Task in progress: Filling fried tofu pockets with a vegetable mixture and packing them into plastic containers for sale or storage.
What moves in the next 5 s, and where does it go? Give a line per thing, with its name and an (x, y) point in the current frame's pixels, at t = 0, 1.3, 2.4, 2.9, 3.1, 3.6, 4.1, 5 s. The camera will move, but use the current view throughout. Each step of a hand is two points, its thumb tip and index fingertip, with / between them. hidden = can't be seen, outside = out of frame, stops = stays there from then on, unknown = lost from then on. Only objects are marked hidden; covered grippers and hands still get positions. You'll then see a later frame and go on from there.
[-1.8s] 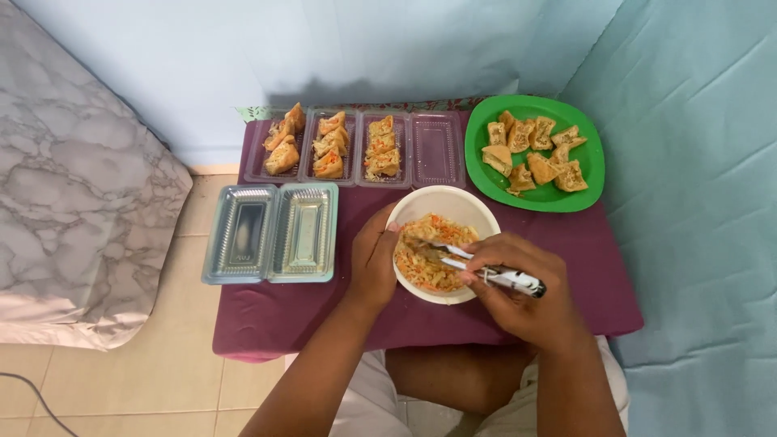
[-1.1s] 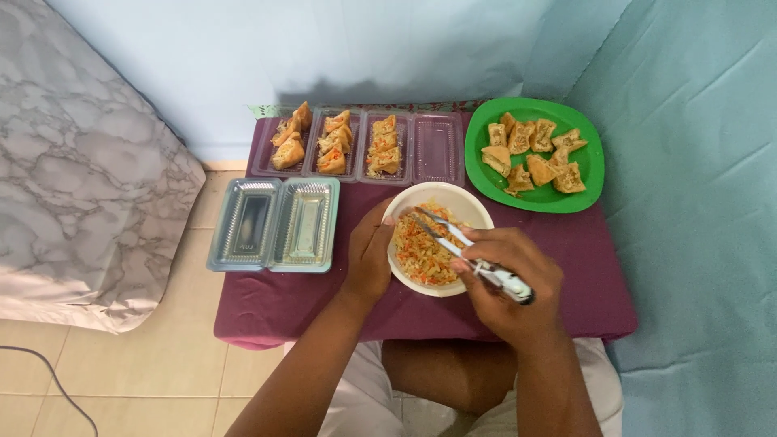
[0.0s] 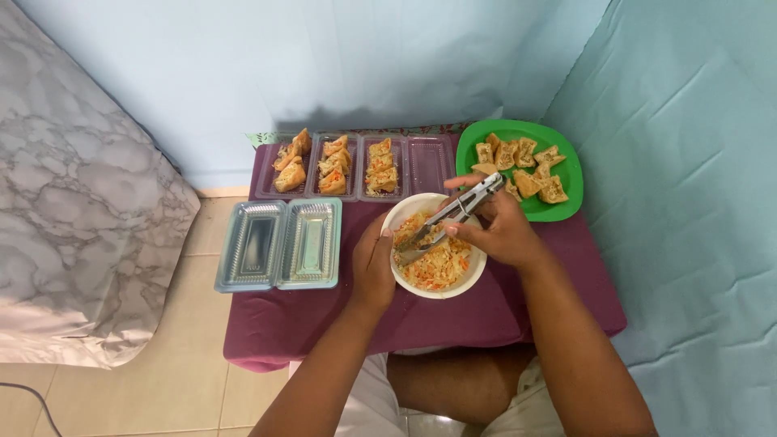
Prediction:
metal tongs: (452, 216) (499, 214) (481, 214) (479, 206) (505, 195) (478, 204) (482, 209) (476, 203)
white bowl of shredded vegetable mixture: (433, 245) (427, 229) stops
left hand: (387, 234)/(402, 212) (383, 217)/(398, 196) stops
right hand: (448, 231)/(452, 182) (506, 208)/(505, 200) (483, 204)/(487, 197) (483, 203)/(485, 194) (504, 192)/(506, 186) (477, 205)/(481, 197) (479, 209)/(481, 202) (472, 206)/(480, 199)

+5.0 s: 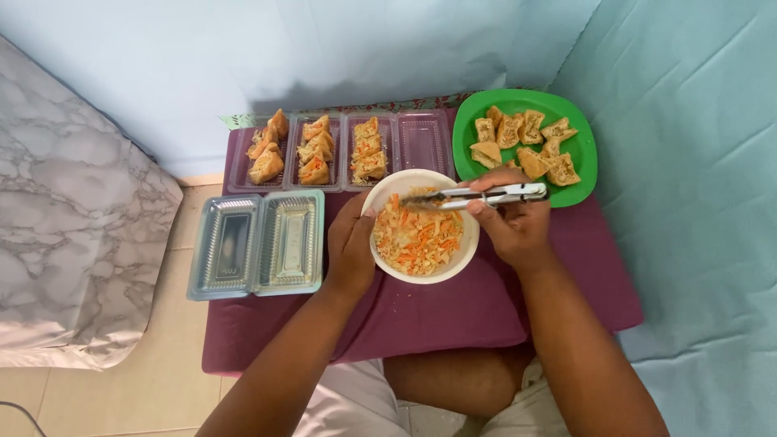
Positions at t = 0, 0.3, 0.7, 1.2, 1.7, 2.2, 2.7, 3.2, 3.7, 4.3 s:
metal tongs: (475, 197) (488, 190) (499, 203) (508, 193) (501, 204) (496, 210) (490, 206) (473, 200) (463, 210) (483, 198)
right hand: (470, 201)/(479, 190) (481, 194)/(490, 185) (481, 202)/(497, 195) (508, 189)/(519, 186) (491, 196)/(506, 195) (484, 189)/(495, 200) (481, 189)/(486, 189) (463, 196)/(474, 188) (458, 209)/(463, 198) (473, 193)/(480, 189)

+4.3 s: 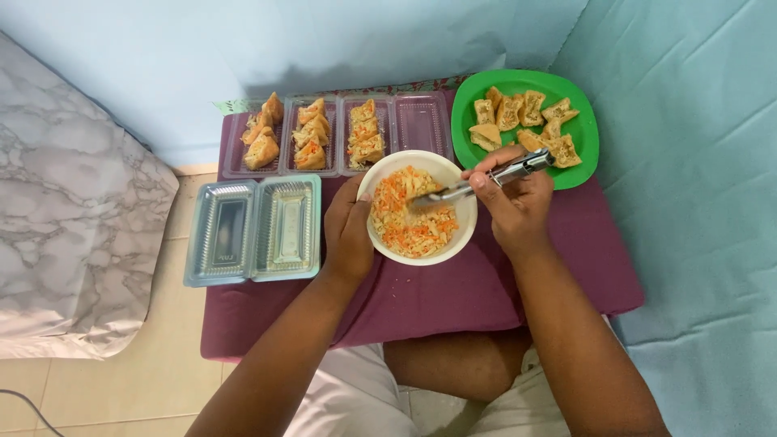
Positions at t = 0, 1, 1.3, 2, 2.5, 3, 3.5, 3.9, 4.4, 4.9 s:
metal tongs: (481, 182) (466, 183) (451, 197) (454, 187) (465, 193) (478, 182) (491, 181) (477, 178) (500, 191) (505, 194)
right hand: (470, 177)/(477, 173) (459, 183)/(465, 171) (447, 194)/(453, 176) (453, 188)/(457, 169) (463, 188)/(467, 174) (476, 178)/(482, 167) (479, 181)/(495, 171) (477, 176)/(482, 166) (484, 181)/(505, 180) (515, 177)/(510, 174)

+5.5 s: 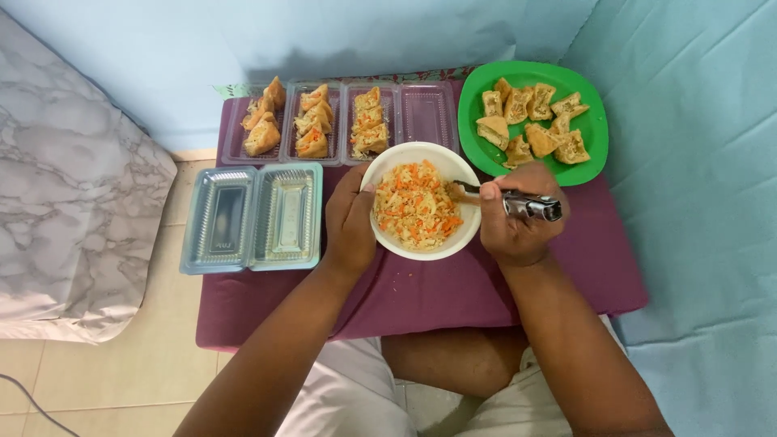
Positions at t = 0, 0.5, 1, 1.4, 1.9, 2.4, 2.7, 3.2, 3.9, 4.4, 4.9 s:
metal tongs: (504, 200) (482, 189) (479, 176) (459, 186) (462, 200) (455, 200) (458, 196) (459, 194) (469, 165) (484, 159) (490, 157)
left hand: (368, 188)/(386, 166) (368, 188)/(388, 166) (367, 193)/(386, 168) (367, 198)/(384, 171) (366, 203)/(383, 176) (362, 203)/(378, 175) (361, 205)/(376, 176) (361, 205)/(377, 176) (361, 200)/(378, 172) (365, 191)/(385, 163) (365, 185)/(389, 167)
right hand: (486, 178)/(502, 179) (479, 167)/(490, 163) (494, 161)/(490, 139) (461, 185)/(472, 154) (451, 207)/(458, 152) (455, 200)/(467, 150) (458, 201)/(469, 151) (458, 195)/(469, 149) (460, 182)/(461, 151) (476, 172)/(477, 133) (476, 166)/(476, 149)

